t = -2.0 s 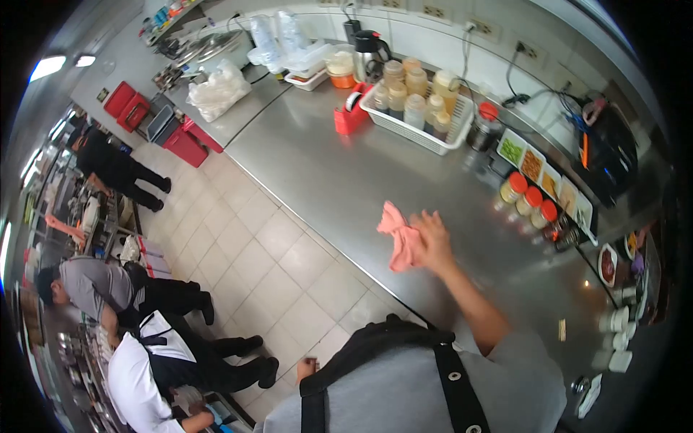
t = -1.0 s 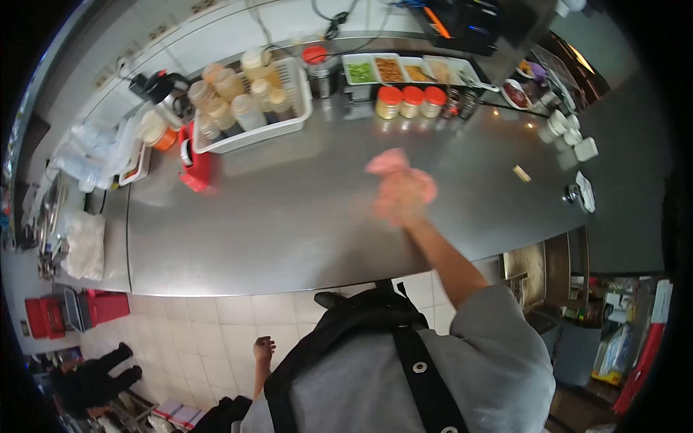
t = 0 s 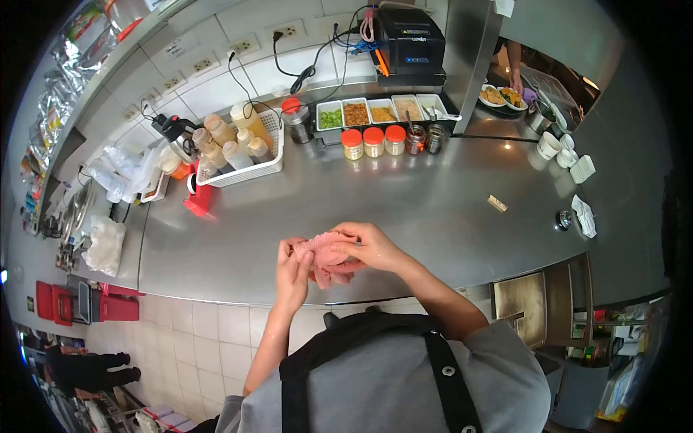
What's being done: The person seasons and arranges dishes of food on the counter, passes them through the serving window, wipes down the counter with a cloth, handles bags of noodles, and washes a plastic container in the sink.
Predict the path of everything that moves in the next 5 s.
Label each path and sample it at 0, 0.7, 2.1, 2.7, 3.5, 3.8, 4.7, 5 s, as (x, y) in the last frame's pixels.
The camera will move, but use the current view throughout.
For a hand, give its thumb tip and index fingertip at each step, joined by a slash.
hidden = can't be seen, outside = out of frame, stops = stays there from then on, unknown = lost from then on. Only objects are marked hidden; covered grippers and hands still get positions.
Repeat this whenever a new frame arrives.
pink cleaning cloth: (328, 258) (306, 263) (368, 258) (352, 262) (348, 264) (337, 237) (347, 246) (308, 250)
left hand: (310, 253)/(312, 243) (231, 229)/(244, 222) (355, 268)/(352, 262) (312, 228)/(316, 229) (319, 267)/(308, 262) (269, 240)/(263, 227) (287, 291)/(291, 286) (263, 302)/(266, 297)
right hand: (336, 248)/(332, 237) (360, 284)/(366, 267) (418, 287)/(409, 287) (396, 281)/(399, 267) (382, 258)/(389, 254) (405, 218)/(406, 201) (381, 235)/(392, 225) (309, 264)/(302, 241)

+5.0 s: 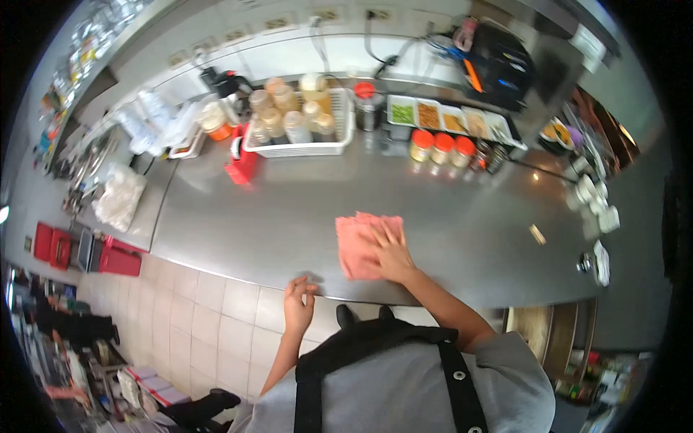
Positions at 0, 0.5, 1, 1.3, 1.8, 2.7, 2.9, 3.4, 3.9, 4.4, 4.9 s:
pink cleaning cloth: (368, 246) (364, 145) (336, 260) (522, 276) (397, 198) (190, 225) (178, 197) (144, 222) stops
white plastic bag of noodles: (119, 197) (119, 197) (119, 197) (119, 197) (119, 197) (119, 197) (119, 197) (116, 201) (117, 199) (107, 187) (118, 192)
left hand: (309, 293)/(314, 288) (278, 341)/(280, 336) (310, 290)/(315, 286) (358, 293)/(365, 289) (283, 313)/(287, 307) (168, 337)/(168, 332) (150, 324)/(149, 320) (99, 274)/(99, 272) (93, 201)/(89, 197) (79, 170)/(79, 162) (101, 185)/(102, 180)
right hand: (368, 262)/(366, 236) (345, 152)/(353, 135) (339, 284)/(335, 268) (520, 287)/(528, 270) (370, 207)/(379, 189) (183, 237)/(177, 223) (164, 204)/(168, 189) (106, 179)/(110, 173) (101, 170)/(105, 167) (91, 151)/(96, 148) (105, 177)/(96, 159)

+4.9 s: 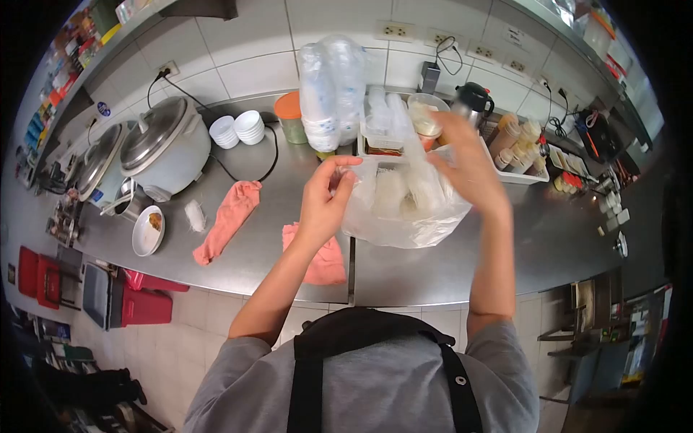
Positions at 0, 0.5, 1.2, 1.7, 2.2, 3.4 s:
pink cleaning cloth: (319, 258) (319, 258) (319, 258) (319, 258) (319, 258) (303, 249)
white plastic bag of noodles: (406, 200) (400, 203) (393, 202) (383, 196) (403, 198) (385, 198)
small white noodle packet: (196, 215) (196, 215) (196, 215) (188, 207) (321, 118) hidden
left hand: (353, 175)/(358, 164) (348, 195)/(354, 189) (342, 180)/(347, 156) (203, 209)/(187, 195) (312, 161)/(315, 120) (211, 297)/(207, 292)
right hand: (432, 161)/(433, 110) (399, 166)/(401, 144) (429, 184)/(427, 166) (429, 199)/(425, 192) (460, 189)/(472, 178) (286, 269)/(279, 247)

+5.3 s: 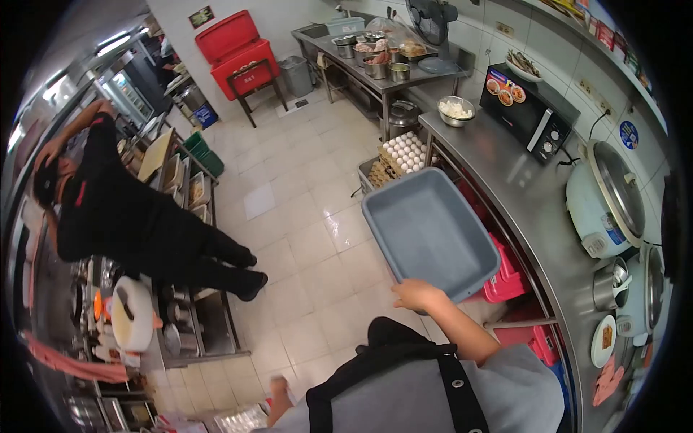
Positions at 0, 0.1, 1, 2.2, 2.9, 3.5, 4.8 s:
clear plastic container with blue rim: (344, 25) (344, 25) (344, 25) (344, 25) (336, 21) (320, 18) (340, 29)
left hand: (286, 379)/(283, 378) (259, 316)/(261, 319) (240, 201)/(240, 206) (253, 91)/(253, 93) (312, 23)/(313, 23) (347, 18)/(349, 18) (332, 17)/(332, 22)
right hand: (396, 307)/(395, 290) (388, 281)/(392, 270) (318, 174)/(320, 175) (298, 37)/(298, 37) (320, 21)/(322, 20) (317, 11)/(320, 10) (335, 12)/(335, 12)

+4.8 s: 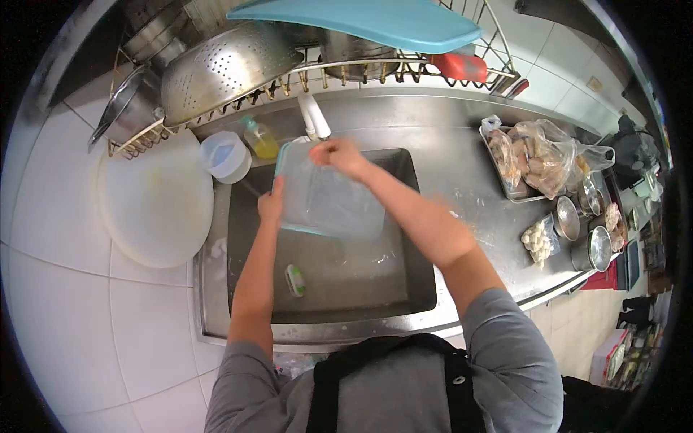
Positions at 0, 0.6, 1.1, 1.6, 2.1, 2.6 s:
clear plastic container with blue rim: (328, 193) (327, 224) (335, 203) (348, 197) (338, 198) (327, 194)
left hand: (280, 178)/(281, 194) (270, 247)/(282, 246) (301, 190)/(309, 184) (345, 152)/(352, 159) (325, 171)/(333, 174) (332, 158)/(341, 160)
right hand: (315, 156)/(311, 153) (372, 193)/(374, 186) (359, 218)/(361, 192) (377, 190)/(383, 172) (357, 169)/(359, 166) (344, 157)/(354, 151)

